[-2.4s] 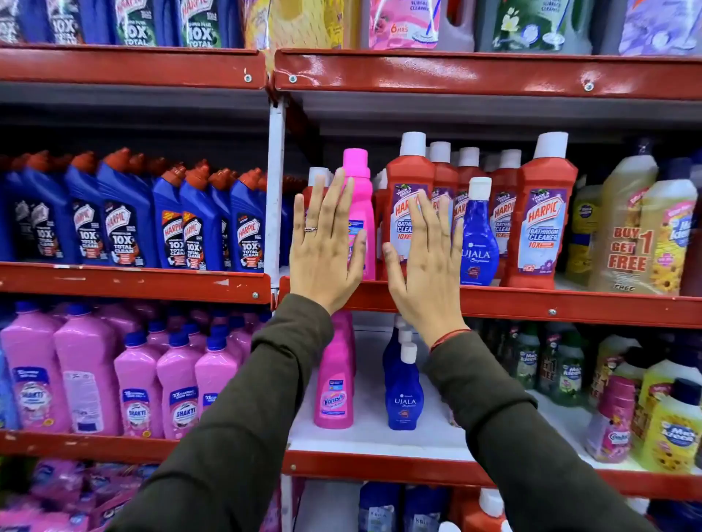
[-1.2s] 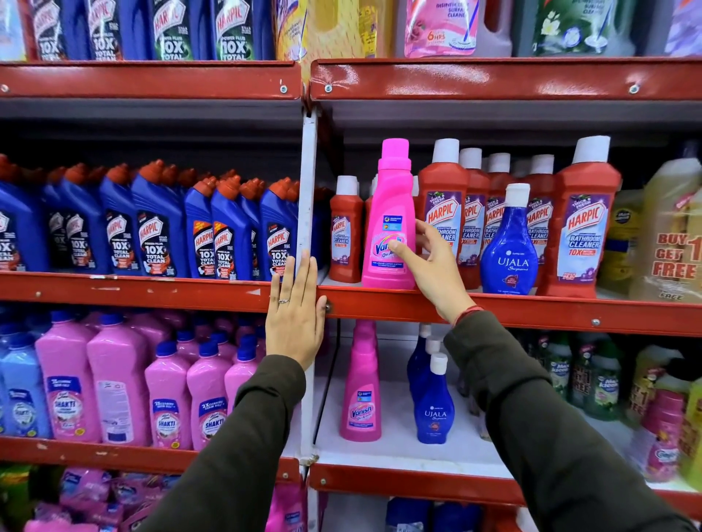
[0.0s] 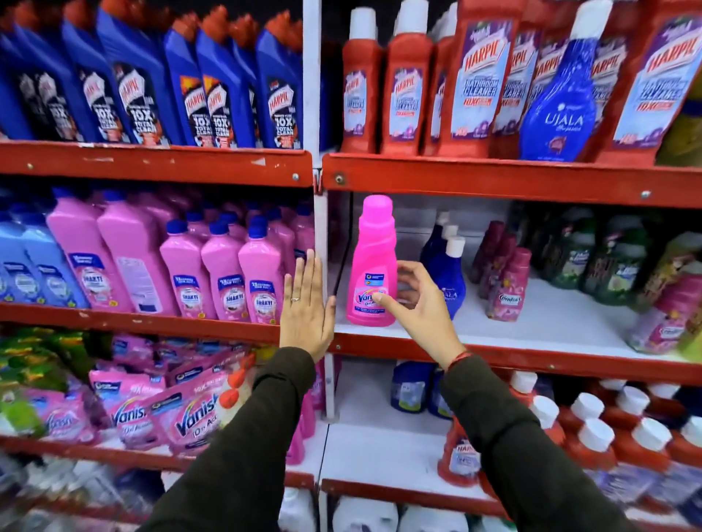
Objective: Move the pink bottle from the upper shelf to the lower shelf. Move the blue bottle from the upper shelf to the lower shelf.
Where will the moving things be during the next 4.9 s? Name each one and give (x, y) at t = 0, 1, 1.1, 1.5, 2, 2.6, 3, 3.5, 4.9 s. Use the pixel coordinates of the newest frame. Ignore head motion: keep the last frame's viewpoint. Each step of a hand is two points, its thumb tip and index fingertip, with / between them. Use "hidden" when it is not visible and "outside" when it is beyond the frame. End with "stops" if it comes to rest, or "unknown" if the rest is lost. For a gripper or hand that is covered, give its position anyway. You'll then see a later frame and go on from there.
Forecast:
bright pink Vanish bottle: (373, 264) (372, 286) (373, 286) stops
blue Ujala bottle with white cap: (564, 93) (564, 93) (564, 93) (564, 93) (564, 93) (562, 98) (575, 82) (553, 120) (455, 300)
left hand: (327, 295)/(313, 257) (338, 318)/(323, 284) (338, 318)/(324, 284) (340, 317)/(326, 281) (395, 202)/(383, 153) (421, 160)/(407, 113) (420, 160)/(406, 113) (421, 160)/(408, 113) (391, 319)/(374, 286)
right hand: (375, 295)/(392, 268) (375, 309)/(387, 284) (377, 308)/(389, 284) (410, 295)/(417, 277) (501, 189)/(546, 143) (569, 119)/(581, 91) (586, 94)/(599, 68) (565, 131)/(573, 104) (461, 311)/(465, 289)

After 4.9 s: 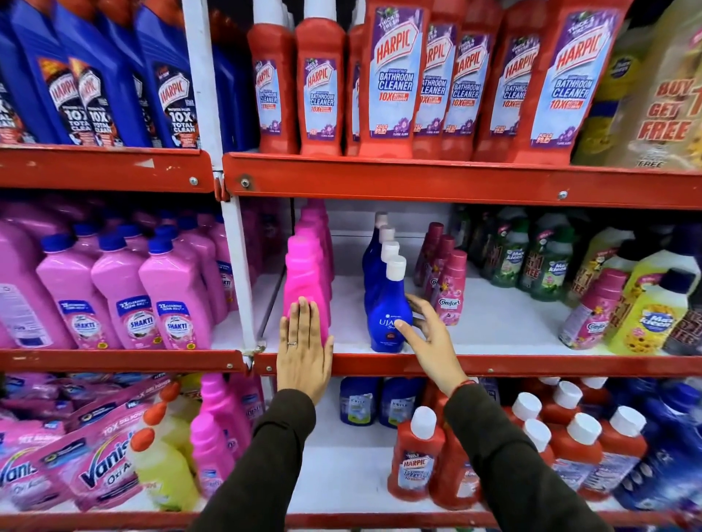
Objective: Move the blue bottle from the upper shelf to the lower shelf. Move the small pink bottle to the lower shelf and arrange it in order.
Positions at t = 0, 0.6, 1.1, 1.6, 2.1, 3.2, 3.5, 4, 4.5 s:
small pink Comfort bottle: (593, 310) (593, 310) (593, 310) (587, 308) (513, 299) (460, 313) stops
left hand: (324, 334)/(302, 299) (370, 337)/(353, 298) (413, 327)/(396, 290) (411, 327)/(394, 292) (410, 326)/(394, 292) (431, 334)/(414, 295) (465, 326)/(445, 301) stops
right hand: (397, 321)/(401, 297) (409, 320)/(418, 290) (553, 297)/(598, 278) (592, 305)/(616, 291) (516, 291)/(537, 274) (469, 301)/(481, 289) (491, 313)/(474, 307) (484, 317)/(461, 314) (494, 320)/(481, 310)

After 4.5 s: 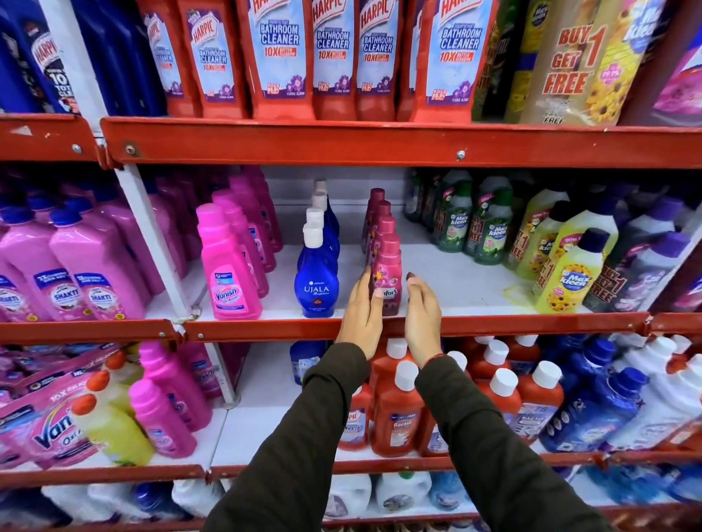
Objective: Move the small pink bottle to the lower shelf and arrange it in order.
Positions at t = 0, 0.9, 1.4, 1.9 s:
blue Ujala bottle with white cap: (316, 275) (313, 274) (318, 274) (302, 276)
left hand: (379, 287)/(373, 268) (299, 282)/(293, 268) (310, 283)/(296, 267) (209, 299)/(194, 281)
right hand: (412, 283)/(405, 274) (333, 287)/(327, 277) (333, 285)/(340, 272) (254, 296)/(260, 284)

